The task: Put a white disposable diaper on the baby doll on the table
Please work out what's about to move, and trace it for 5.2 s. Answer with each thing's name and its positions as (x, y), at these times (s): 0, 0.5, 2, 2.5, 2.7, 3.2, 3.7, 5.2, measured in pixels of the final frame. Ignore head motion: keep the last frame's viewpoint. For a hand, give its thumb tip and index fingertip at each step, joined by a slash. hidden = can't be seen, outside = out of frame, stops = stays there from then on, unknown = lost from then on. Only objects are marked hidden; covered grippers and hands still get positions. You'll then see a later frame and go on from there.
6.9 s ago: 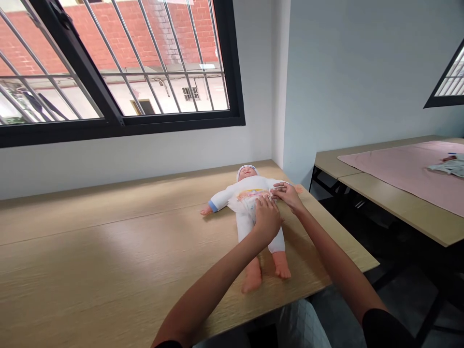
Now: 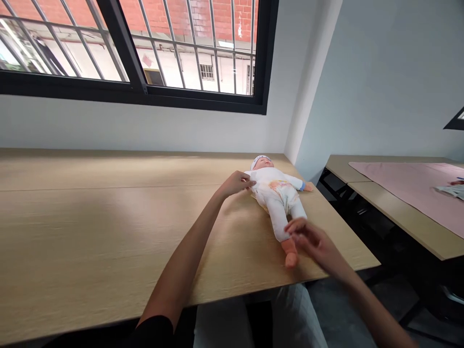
white disposable diaper: (277, 192) (274, 192) (268, 196) (268, 197) (269, 197) (272, 194) (273, 196) (271, 198)
left hand: (257, 184)/(247, 189) (262, 175)/(257, 184) (261, 182)/(258, 183) (258, 187)/(257, 185) (259, 187)/(264, 186) (265, 188)/(274, 184) (285, 198)/(285, 188) (262, 189)/(264, 191)
right hand: (295, 239)/(289, 234) (267, 195)/(263, 179) (278, 187)/(280, 183) (286, 183)/(287, 181) (289, 180)/(291, 180) (294, 177)/(298, 179) (295, 176)/(301, 181) (280, 185)/(277, 184)

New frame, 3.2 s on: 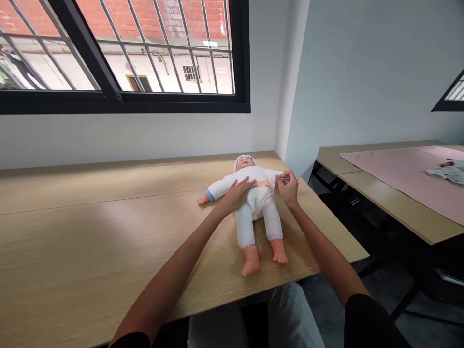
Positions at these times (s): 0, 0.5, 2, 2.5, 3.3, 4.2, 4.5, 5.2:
left hand: (248, 191)/(259, 185) (270, 198)/(271, 188) (245, 192)/(248, 194) (243, 187)/(240, 191) (252, 210)/(251, 208) (253, 217)/(247, 218) (255, 212)/(246, 213) (250, 212)/(243, 212)
right hand: (277, 176)/(282, 178) (278, 175)/(285, 180) (263, 186)/(261, 185) (265, 184)/(262, 179) (263, 210)/(264, 211) (272, 207)/(274, 209) (264, 208)/(268, 207) (270, 207)/(274, 211)

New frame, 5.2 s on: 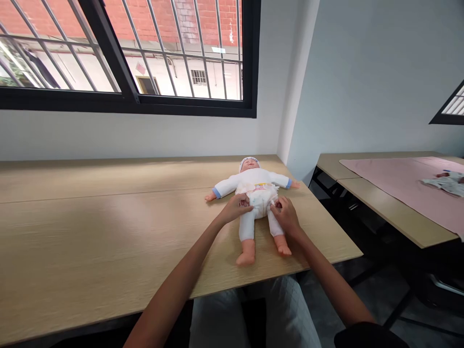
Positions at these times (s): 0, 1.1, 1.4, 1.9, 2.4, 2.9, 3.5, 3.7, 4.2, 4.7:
left hand: (255, 208)/(247, 208) (266, 203)/(263, 205) (265, 204)/(266, 207) (270, 208)/(267, 213) (270, 202)/(269, 206) stops
right hand: (273, 205)/(276, 209) (273, 205)/(275, 206) (273, 205)/(274, 206) (272, 205)/(272, 203) stops

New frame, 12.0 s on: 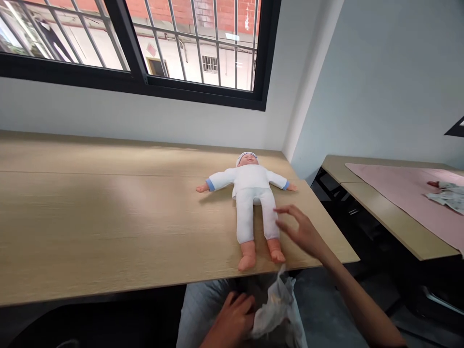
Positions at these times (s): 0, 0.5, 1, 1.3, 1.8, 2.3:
baby doll in white outfit: (253, 193) (253, 193) (253, 193) (251, 191) (246, 190) (244, 176)
white disposable diaper: hidden (265, 316) (264, 270) (266, 285) (369, 219) (293, 220)
right hand: (276, 220)/(273, 210) (274, 298)/(267, 305) (285, 266)/(275, 259) (285, 275)/(272, 260) (402, 201)/(410, 193) (303, 255)/(278, 233)

